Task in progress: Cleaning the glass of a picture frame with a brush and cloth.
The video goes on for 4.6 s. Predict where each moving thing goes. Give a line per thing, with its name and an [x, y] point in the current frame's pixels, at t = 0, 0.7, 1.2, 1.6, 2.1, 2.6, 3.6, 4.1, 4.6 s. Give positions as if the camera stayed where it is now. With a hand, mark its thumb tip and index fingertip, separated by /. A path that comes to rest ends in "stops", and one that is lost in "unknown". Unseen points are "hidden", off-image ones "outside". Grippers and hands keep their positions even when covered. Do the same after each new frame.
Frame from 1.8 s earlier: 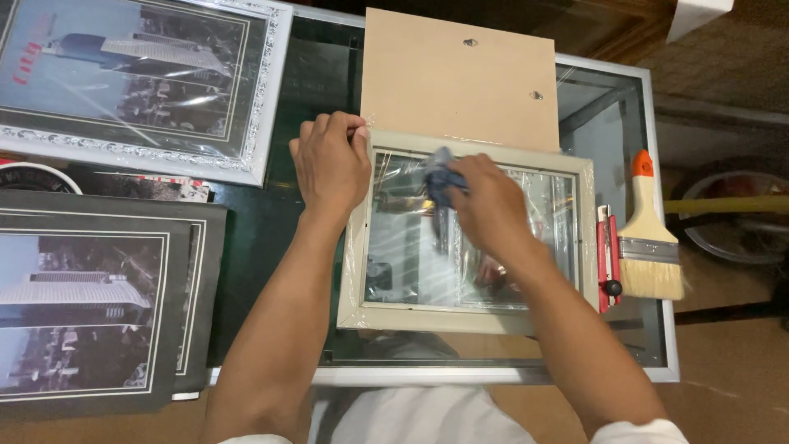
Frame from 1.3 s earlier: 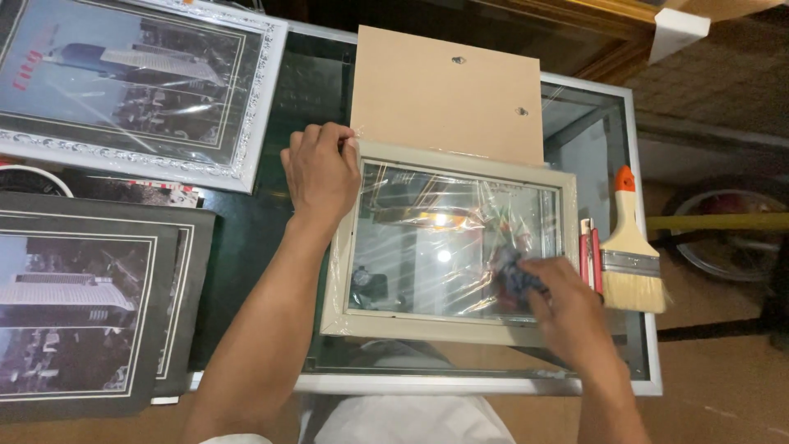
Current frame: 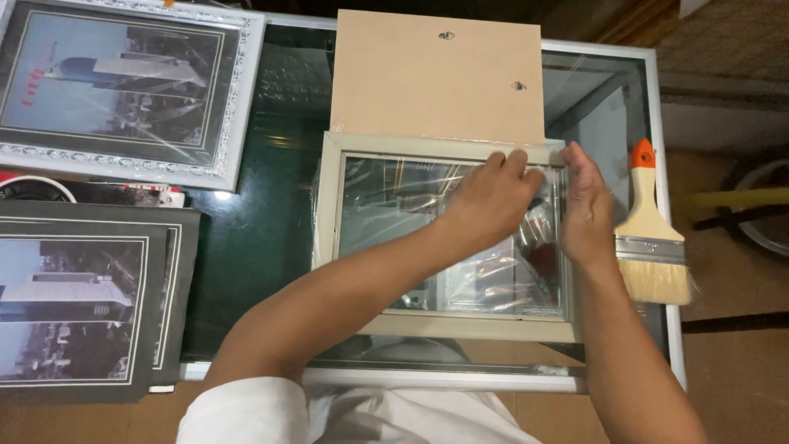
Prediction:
blue-grey cleaning cloth: hidden [554, 157] [519, 221] [496, 228] [479, 188] [466, 198] [442, 218] [413, 299] [413, 182]
left hand: [519, 185]/[526, 183] [537, 177]/[543, 171] [497, 240]/[510, 232] [477, 236]/[488, 233] [453, 185]/[468, 166] [436, 287]/[445, 283] [425, 219]/[431, 207] [395, 303]/[405, 286] [395, 190]/[403, 168]
right hand: [587, 175]/[571, 145] [591, 175]/[575, 144] [570, 177]/[571, 146] [566, 178]/[572, 148] [559, 180]/[569, 150] stops

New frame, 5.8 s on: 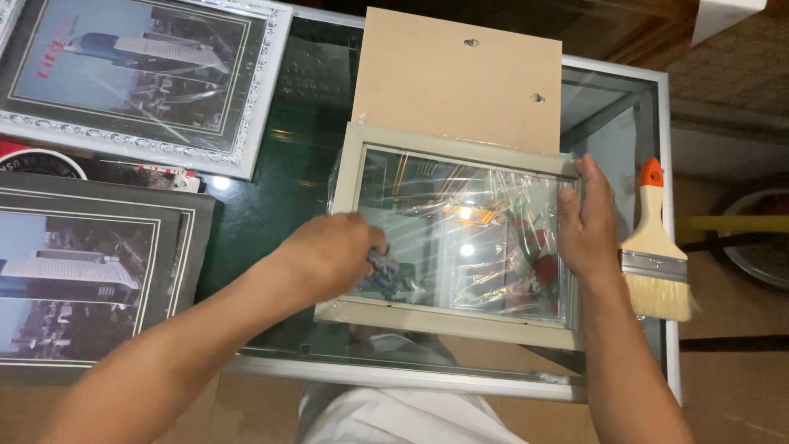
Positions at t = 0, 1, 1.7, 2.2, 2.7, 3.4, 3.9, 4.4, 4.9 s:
blue-grey cleaning cloth: [381, 268] hidden hidden [552, 215] [393, 210] [558, 257] [392, 221] [384, 241] [377, 261]
left hand: [367, 269]/[374, 255] [547, 198]/[542, 199] [435, 210]/[431, 197] [533, 229]/[529, 208] [378, 222]/[373, 205] [532, 251]/[530, 247] [380, 236]/[365, 219] [557, 261]/[555, 261] [362, 275]/[353, 253]
right hand: [570, 188]/[586, 158] [600, 189]/[593, 155] [590, 186]/[592, 157] [595, 185]/[595, 155] [592, 185]/[595, 157] [602, 187]/[595, 158] [597, 183]/[595, 154] [602, 188]/[595, 155] [606, 184]/[598, 154]

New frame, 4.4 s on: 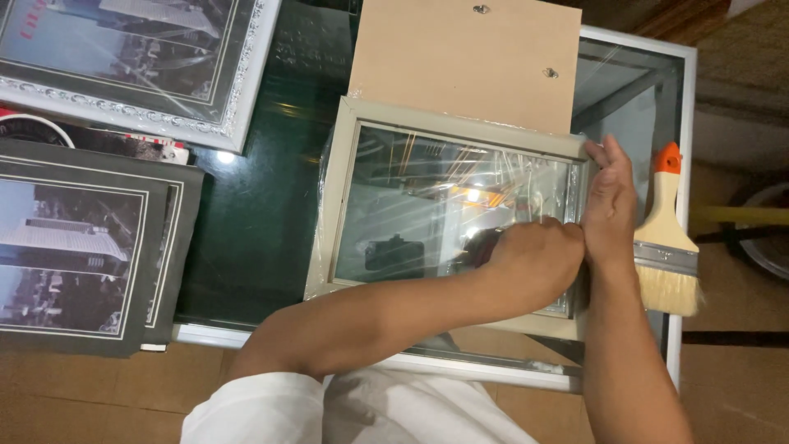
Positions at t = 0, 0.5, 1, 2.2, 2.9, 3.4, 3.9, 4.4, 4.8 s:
blue-grey cleaning cloth: [381, 221] [373, 241] hidden hidden hidden [517, 170] [383, 178] [365, 248] [440, 274]
left hand: [560, 247]/[558, 247] [357, 255]/[349, 232] [517, 280]/[518, 274] [569, 184]/[567, 185] [540, 253]/[537, 253] [492, 165]/[492, 161] [371, 192]/[367, 174] [343, 260]/[351, 238] [420, 267]/[428, 260]
right hand: [613, 171]/[608, 136] [618, 168]/[612, 136] [622, 170]/[610, 137] [630, 175]/[609, 138] [630, 171]/[612, 137] [609, 171]/[608, 139] [603, 172]/[609, 141] [566, 176]/[606, 143] [572, 172]/[605, 143]

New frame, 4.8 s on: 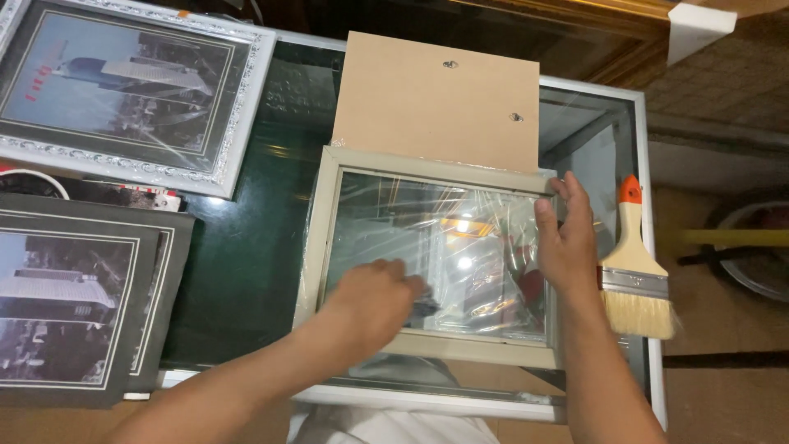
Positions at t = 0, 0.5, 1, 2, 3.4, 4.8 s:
blue-grey cleaning cloth: [423, 305] [456, 289] [411, 267] [363, 231] [468, 205] [478, 251]
left hand: [403, 299]/[411, 291] [435, 292]/[442, 279] [397, 267]/[404, 258] [350, 241]/[350, 218] [445, 215]/[446, 211] [329, 160]/[327, 157]
right hand: [541, 203]/[570, 176] [551, 204]/[572, 176] [549, 204]/[572, 177] [561, 205]/[573, 176] [572, 206]/[574, 176] [481, 274]/[473, 236]

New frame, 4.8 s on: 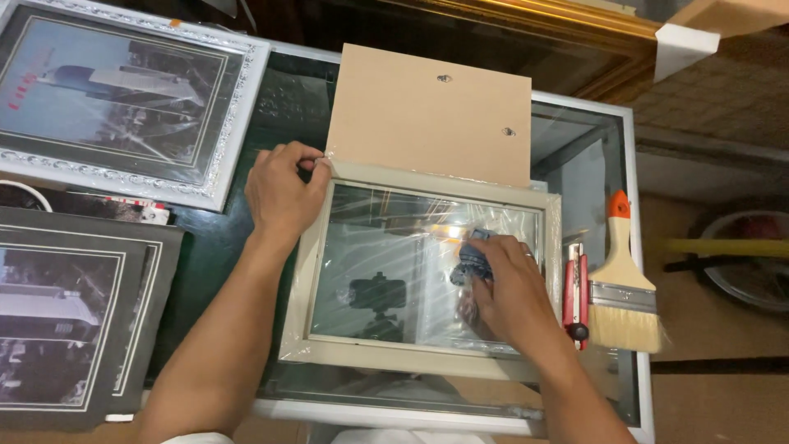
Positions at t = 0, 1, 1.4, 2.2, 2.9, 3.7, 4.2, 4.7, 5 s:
blue-grey cleaning cloth: [472, 259] [494, 248] [512, 231] [511, 232] [536, 230] [525, 239] [361, 191] [537, 241] [368, 238]
right hand: [475, 282]/[468, 244] [478, 268]/[483, 252] [502, 247]/[514, 229] [496, 242]/[511, 232] [523, 245]/[532, 229] [517, 261]/[522, 240] [364, 228]/[358, 204] [522, 259]/[530, 235] [372, 276]/[366, 239]

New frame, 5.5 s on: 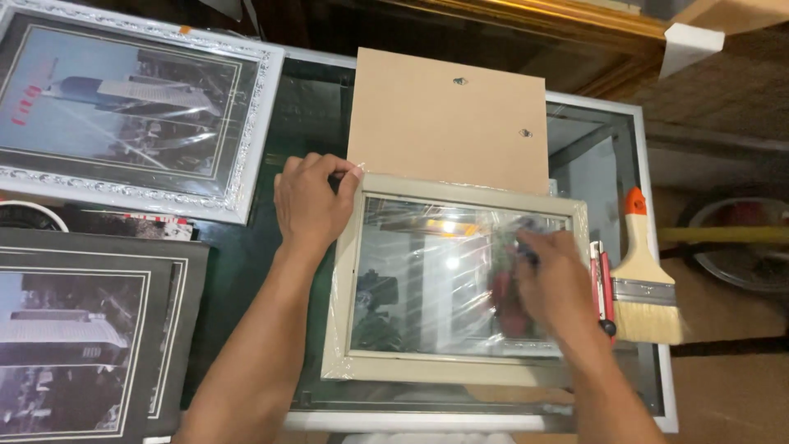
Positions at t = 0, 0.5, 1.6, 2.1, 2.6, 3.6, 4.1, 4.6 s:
blue-grey cleaning cloth: [526, 244] [382, 199] [370, 309] [534, 294] [421, 256] [379, 250] [550, 247] [391, 210]
right hand: [521, 267]/[518, 239] [383, 237]/[374, 208] [376, 335]/[370, 331] [532, 313]/[537, 288] [422, 279]/[425, 254] [377, 264]/[383, 251] [544, 257]/[551, 244] [397, 229]/[402, 210]

